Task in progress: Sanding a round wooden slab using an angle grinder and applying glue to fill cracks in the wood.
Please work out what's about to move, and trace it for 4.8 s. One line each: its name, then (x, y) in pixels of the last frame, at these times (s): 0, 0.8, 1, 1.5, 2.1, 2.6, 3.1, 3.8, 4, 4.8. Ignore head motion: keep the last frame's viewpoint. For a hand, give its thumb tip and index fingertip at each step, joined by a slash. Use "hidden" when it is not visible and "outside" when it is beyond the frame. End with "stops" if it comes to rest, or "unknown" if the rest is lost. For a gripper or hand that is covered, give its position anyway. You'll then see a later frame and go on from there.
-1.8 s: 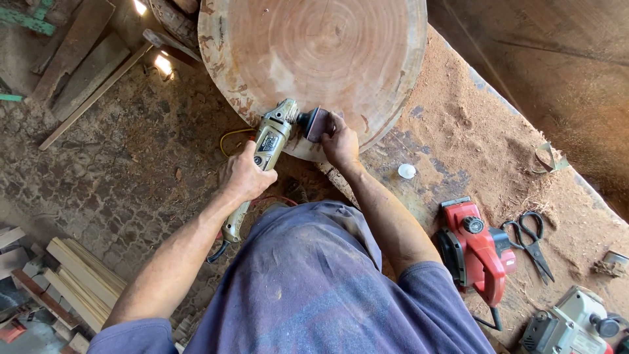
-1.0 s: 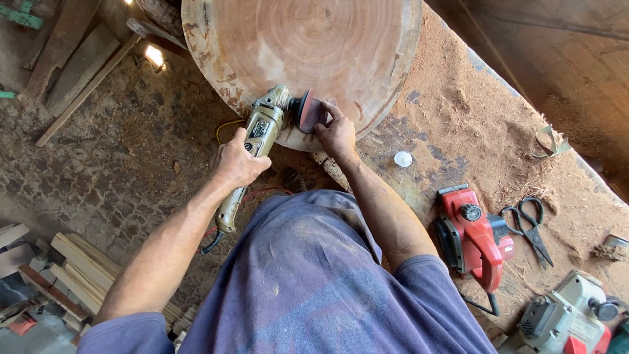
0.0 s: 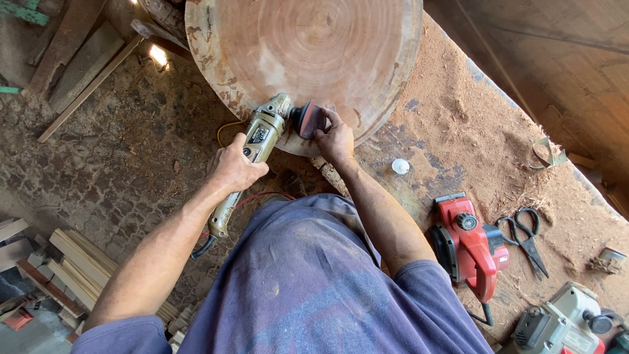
olive-gold angle grinder: (252, 152) (257, 153) (251, 151) (204, 197) (46, 236) (71, 229) (109, 194) (114, 110) (106, 46) outside
worn purple sanding disc: (313, 121) (313, 119) (320, 156) (411, 228) stops
left hand: (260, 168)/(248, 145) (263, 170)/(249, 147) (259, 172)/(243, 157) (218, 218)/(231, 204) (140, 237)/(178, 223) (168, 270)/(179, 242) (208, 242)/(202, 227) (180, 181)/(182, 173) (169, 127)/(171, 115) (175, 57)/(172, 43)
right hand: (317, 133)/(323, 108) (317, 134)/(324, 108) (329, 164)/(337, 137) (385, 174)/(402, 161) (184, 212)/(191, 181) (147, 197)/(156, 189) (150, 184)/(157, 171) (226, 152)/(235, 141) (299, 162)/(312, 154) (305, 184)/(313, 182)

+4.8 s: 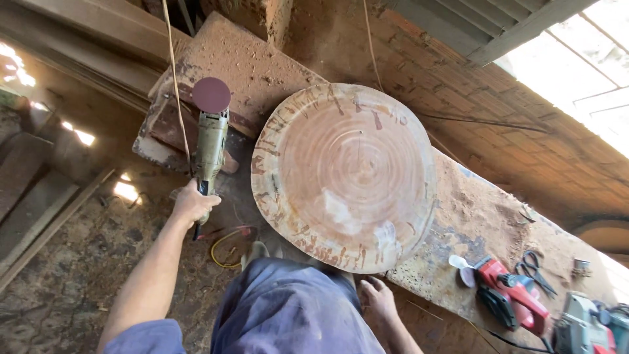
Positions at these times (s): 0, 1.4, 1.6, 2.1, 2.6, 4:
olive-gold angle grinder: (209, 148) (233, 164) stops
round wooden slab: (344, 177) (355, 173) (355, 185) (318, 321) outside (317, 214)
left hand: (219, 201)/(208, 187) (288, 218)/(289, 213) (294, 217)/(289, 213) outside/(244, 352) outside (206, 221)/(206, 215)
right hand: (361, 281)/(361, 276) (371, 264)/(362, 256) (370, 270)/(358, 258) outside outside (391, 300)/(374, 286)

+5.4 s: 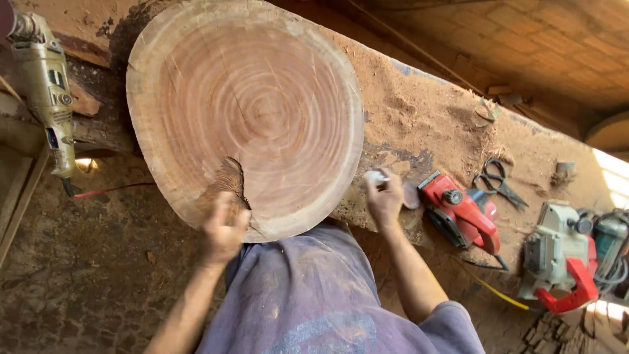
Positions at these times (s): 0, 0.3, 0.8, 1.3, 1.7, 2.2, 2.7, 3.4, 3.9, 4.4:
small white glue bottle: (374, 178) (327, 186) (347, 100) (355, 83) (359, 79) (359, 98) (367, 104) (356, 80) (342, 79) (251, 133)
left hand: (245, 209)/(232, 197) (324, 198)/(318, 180) (347, 111)/(343, 107) (353, 96)/(347, 102) (357, 95)/(351, 98) (359, 111)/(353, 117) (367, 116)/(360, 121) (357, 91)/(353, 99) (347, 89)/(343, 92) (261, 140)/(261, 143)
right hand: (369, 175)/(377, 171) (321, 193)/(325, 180) (396, 129)/(417, 110) (397, 128)/(415, 107) (399, 128)/(416, 108) (399, 129)/(417, 108) (398, 128)/(416, 107) (402, 127)/(419, 106) stops

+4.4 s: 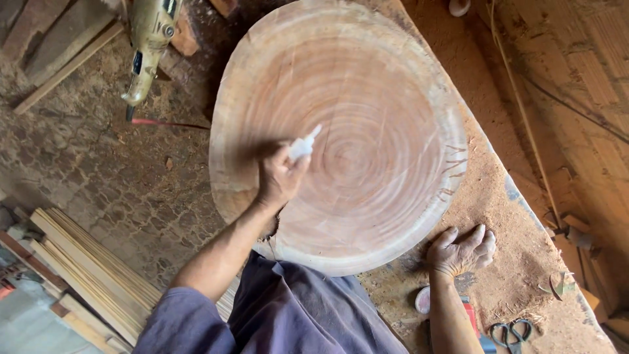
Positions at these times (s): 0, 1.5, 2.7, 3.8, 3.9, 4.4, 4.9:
small white glue bottle: (301, 148) (191, 242) (200, 98) (217, 91) (239, 80) (275, 74) (295, 57)
left hand: (308, 155)/(306, 155) (194, 248)/(191, 238) (205, 99)/(201, 100) (222, 96)/(222, 94) (242, 85)/(242, 85) (277, 81)/(271, 80) (296, 65)/(287, 60)
right hand: (451, 229)/(483, 226) (383, 261)/(438, 235) (399, 258)/(451, 230) (396, 252)/(448, 226) (395, 254)/(447, 228) (390, 257)/(443, 234) (391, 260)/(441, 238)

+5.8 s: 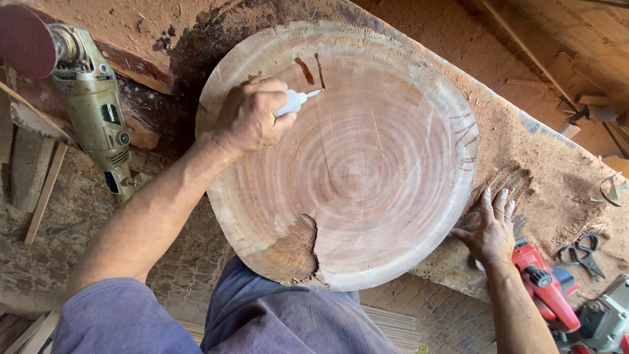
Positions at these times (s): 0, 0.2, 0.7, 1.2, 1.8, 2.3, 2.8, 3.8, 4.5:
small white glue bottle: (290, 102) (280, 81) (300, 79) (315, 142) (326, 276) (341, 280) (347, 292) (363, 272) (268, 285)
left hand: (292, 108)/(283, 114) (282, 89)/(267, 98) (295, 86)/(283, 97) (312, 146)/(304, 148) (329, 282)/(320, 286) (343, 287)/(336, 286) (349, 300)/(344, 293) (367, 276)/(357, 276) (271, 291)/(268, 287)
right hand: (448, 231)/(488, 189) (450, 233)/(489, 189) (451, 234)/(490, 191) (438, 235)/(475, 190) (427, 211)/(455, 183) (399, 263)/(445, 254) (388, 264)/(441, 254) (391, 260)/(439, 251) (391, 257)/(446, 249)

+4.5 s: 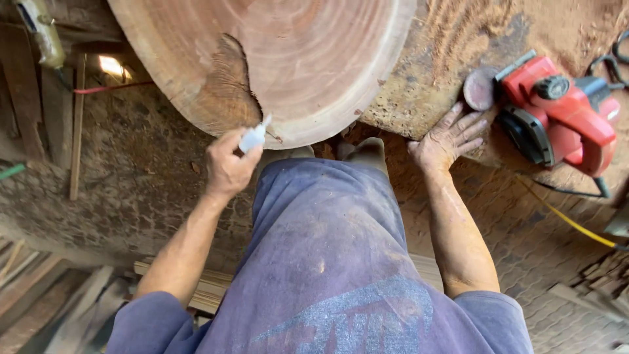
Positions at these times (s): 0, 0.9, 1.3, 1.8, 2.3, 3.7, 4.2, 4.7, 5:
small white glue bottle: (252, 139) (240, 167) (218, 142) (214, 135) (221, 148) outside (240, 21) (457, 98) (471, 79)
left hand: (255, 143)/(254, 144) (246, 167)/(243, 170) (222, 139)/(222, 151) (219, 131)/(219, 141) (227, 146)/(224, 149) outside/(173, 9) (247, 28)/(246, 20) (295, 109)/(283, 117) (187, 52)/(175, 63)
right hand: (404, 142)/(466, 106) (437, 137)/(501, 99) (448, 138)/(513, 103) (452, 137)/(519, 104) (451, 138)/(521, 106) (427, 99)/(443, 87) (331, 98)/(355, 62) (449, 95)/(470, 88) (455, 88)/(490, 80)

